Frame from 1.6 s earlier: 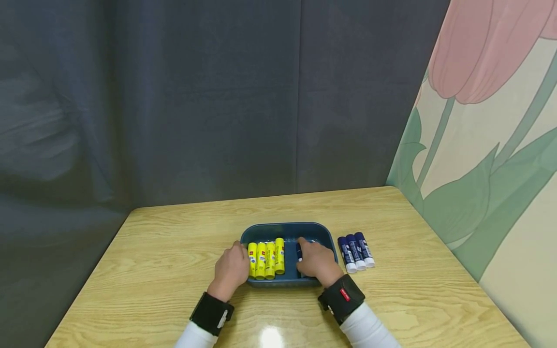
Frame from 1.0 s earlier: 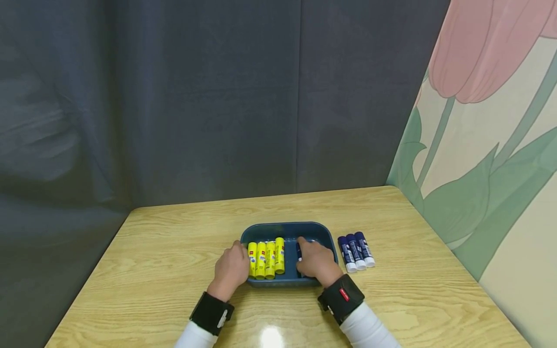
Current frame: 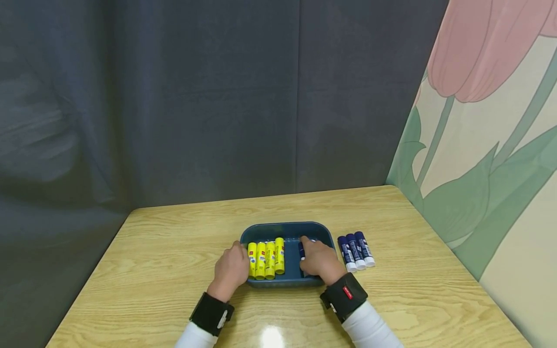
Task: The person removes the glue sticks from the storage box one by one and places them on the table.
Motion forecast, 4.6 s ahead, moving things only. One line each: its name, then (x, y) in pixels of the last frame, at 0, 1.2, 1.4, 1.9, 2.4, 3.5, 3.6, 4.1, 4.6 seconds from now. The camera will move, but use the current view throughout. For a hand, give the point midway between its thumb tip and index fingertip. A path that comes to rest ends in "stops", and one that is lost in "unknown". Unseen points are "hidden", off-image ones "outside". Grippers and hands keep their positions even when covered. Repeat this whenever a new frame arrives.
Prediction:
blue and white glue stick: (303, 258) (304, 256) (305, 255) (309, 250) (317, 240) (354, 232) (358, 233) (372, 234) (375, 243)
right hand: (307, 252) (308, 250) (309, 248) (311, 240) (319, 230) (359, 223) (362, 224) (376, 228) (378, 232)

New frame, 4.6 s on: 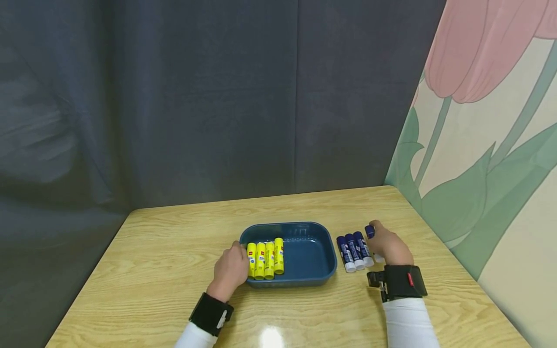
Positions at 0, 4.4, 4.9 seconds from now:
right hand: (377, 232) (381, 247) unknown

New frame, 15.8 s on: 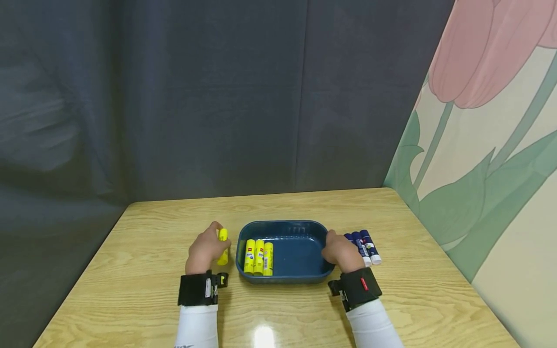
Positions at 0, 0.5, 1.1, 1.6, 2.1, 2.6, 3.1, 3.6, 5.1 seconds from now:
left hand: (232, 236) (233, 242) (233, 242) (233, 241) (232, 239) (233, 240) (234, 244) stops

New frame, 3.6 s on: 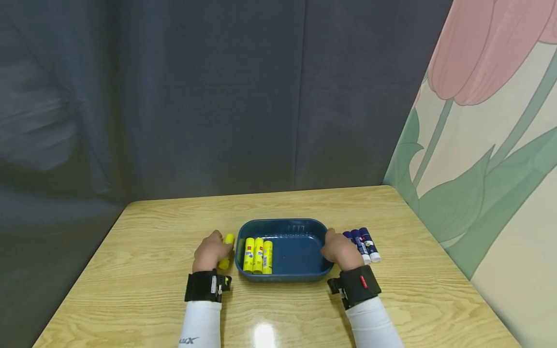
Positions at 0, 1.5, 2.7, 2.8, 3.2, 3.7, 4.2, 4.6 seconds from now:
left hand: (232, 242) (232, 246) (234, 246) (234, 246) (234, 246) (232, 229) (258, 234) unknown

